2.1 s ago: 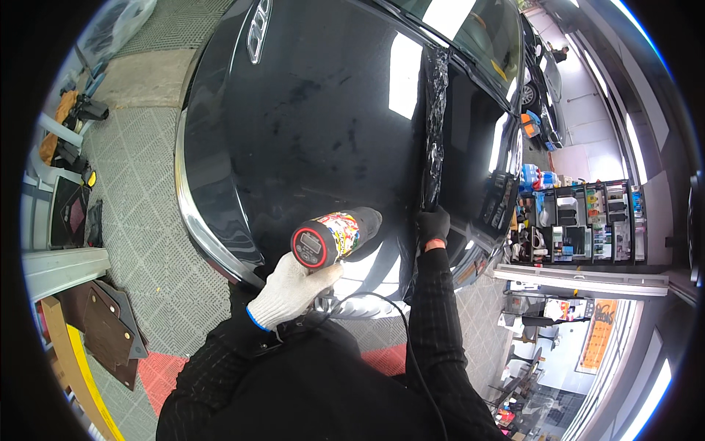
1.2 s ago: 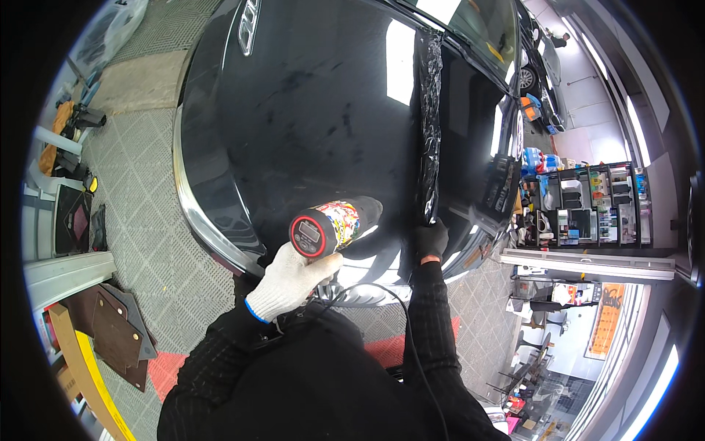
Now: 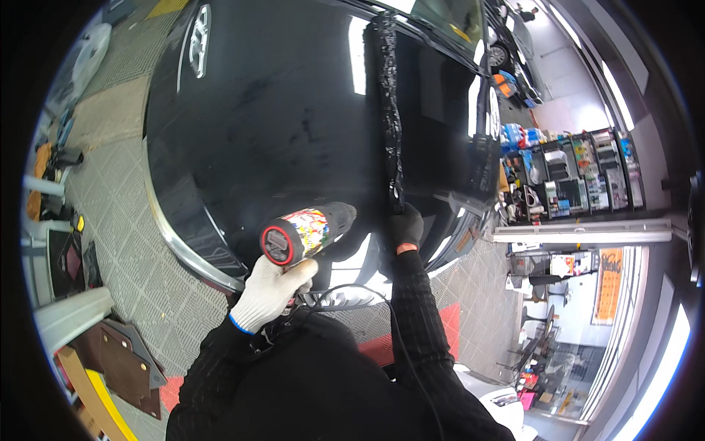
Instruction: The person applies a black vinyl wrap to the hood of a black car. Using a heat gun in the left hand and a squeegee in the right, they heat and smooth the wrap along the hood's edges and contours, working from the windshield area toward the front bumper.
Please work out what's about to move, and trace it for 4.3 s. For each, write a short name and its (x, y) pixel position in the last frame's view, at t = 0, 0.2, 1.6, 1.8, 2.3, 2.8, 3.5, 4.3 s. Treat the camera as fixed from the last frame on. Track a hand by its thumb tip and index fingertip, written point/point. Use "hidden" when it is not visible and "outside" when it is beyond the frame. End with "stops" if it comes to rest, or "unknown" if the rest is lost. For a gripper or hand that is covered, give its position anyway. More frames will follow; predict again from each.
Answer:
sticker-covered heat gun: (307, 230) (299, 231) (282, 227) (272, 221) (278, 238) (295, 224) (306, 254) (301, 268)
crumpled black vinyl wrap film: (391, 114) (390, 112) (374, 118) (379, 118) (367, 149) (367, 149) (392, 133) (396, 131)
left hand: (312, 265)/(310, 268) (304, 269)/(305, 267) (281, 261)/(285, 252) (266, 254)/(274, 248) (276, 275)/(275, 262) (292, 257)/(289, 248) (302, 286)/(304, 285) (304, 303)/(298, 302)
right hand: (390, 207)/(392, 207) (387, 209)/(390, 207) (379, 228)/(379, 224) (381, 228)/(384, 225) (409, 196)/(429, 191) (411, 204)/(429, 198) (384, 234)/(392, 236) (386, 240)/(397, 232)

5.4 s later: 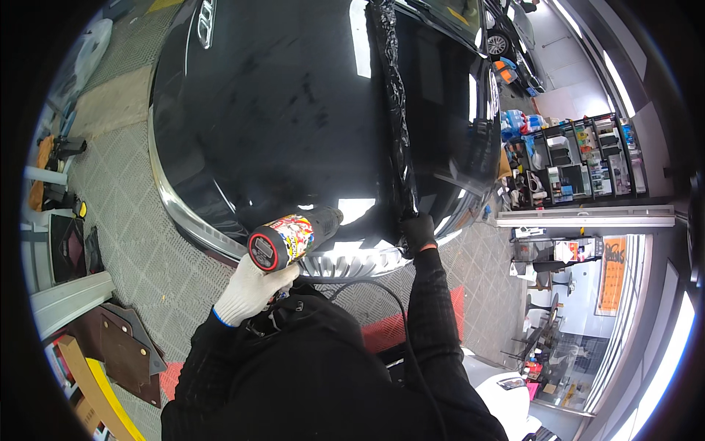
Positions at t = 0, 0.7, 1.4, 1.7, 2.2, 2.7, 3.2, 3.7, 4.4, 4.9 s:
sticker-covered heat gun: (292, 237) (294, 251) (292, 251) (287, 255) (292, 268) (293, 287) (308, 294) (319, 283) (321, 296) (320, 300)
crumpled black vinyl wrap film: (398, 110) (397, 105) (396, 122) (398, 130) (397, 130) (389, 139) (390, 135) (384, 124) stops
left hand: (295, 271)/(291, 273) (300, 284)/(296, 282) (297, 283)/(291, 283) (291, 289)/(286, 278) (301, 299)/(296, 294) (304, 316)/(297, 304) (318, 321)/(316, 313) (331, 309)/(325, 302) (332, 318)/(325, 310) (332, 321)/(326, 313)
right hand: (401, 222)/(406, 216) (405, 215)/(408, 213) (400, 228)/(408, 226) (401, 241)/(401, 236) (402, 237)/(402, 237) (379, 252)/(385, 236) (403, 224)/(395, 220) (398, 224)/(387, 216) (403, 218)/(393, 212) (385, 222)/(389, 214)

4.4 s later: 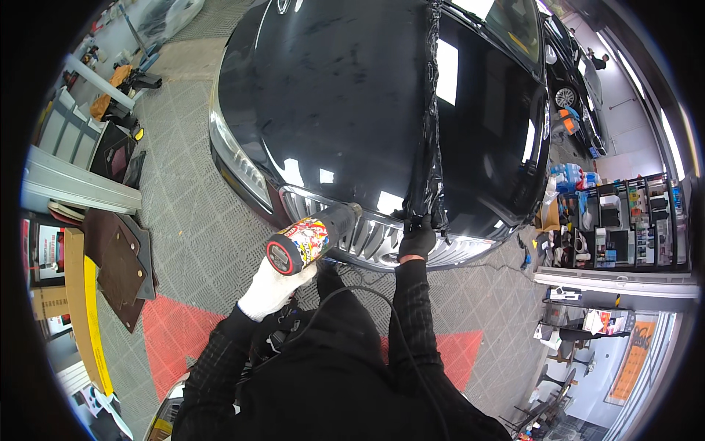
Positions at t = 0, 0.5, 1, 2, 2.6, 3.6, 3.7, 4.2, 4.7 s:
sticker-covered heat gun: (310, 238) (306, 241) (307, 237) (310, 233) (301, 244) (303, 226) (300, 222) (301, 220) (303, 213)
crumpled black vinyl wrap film: (432, 119) (432, 118) (430, 118) (436, 99) (438, 99) (437, 94) stops
left hand: (311, 266)/(309, 256) (310, 268)/(308, 259) (311, 263)/(311, 254) (317, 264)/(315, 254) (309, 271)/(305, 261) (304, 255)/(304, 238) (300, 253)/(301, 237) (304, 251)/(304, 227) (307, 246)/(307, 227)
right hand: (430, 217)/(422, 210) (411, 216)/(417, 211) (426, 233)/(443, 226) (415, 197)/(418, 198) (419, 199)/(415, 193) (417, 194)/(421, 187) (421, 188)/(423, 185) (421, 193)/(420, 188) (416, 185)/(418, 180)

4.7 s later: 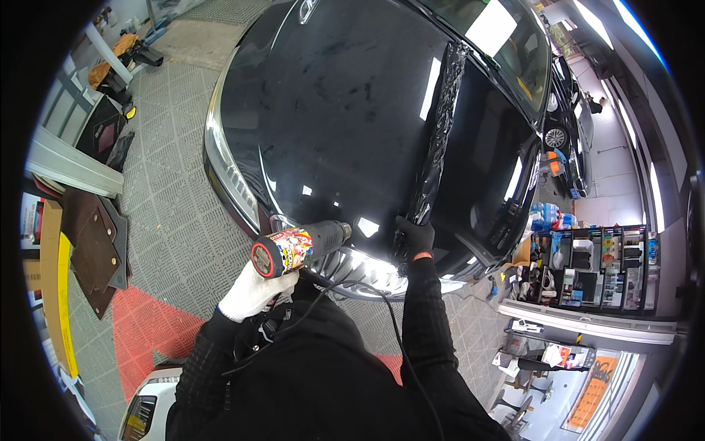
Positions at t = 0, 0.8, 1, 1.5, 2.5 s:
sticker-covered heat gun: (295, 247) (292, 262) (301, 268) (313, 266) (305, 264)
left hand: (297, 280)/(297, 260) (295, 297)/(283, 264) (301, 308)/(289, 265) (309, 302)/(304, 267) (305, 306)/(292, 263)

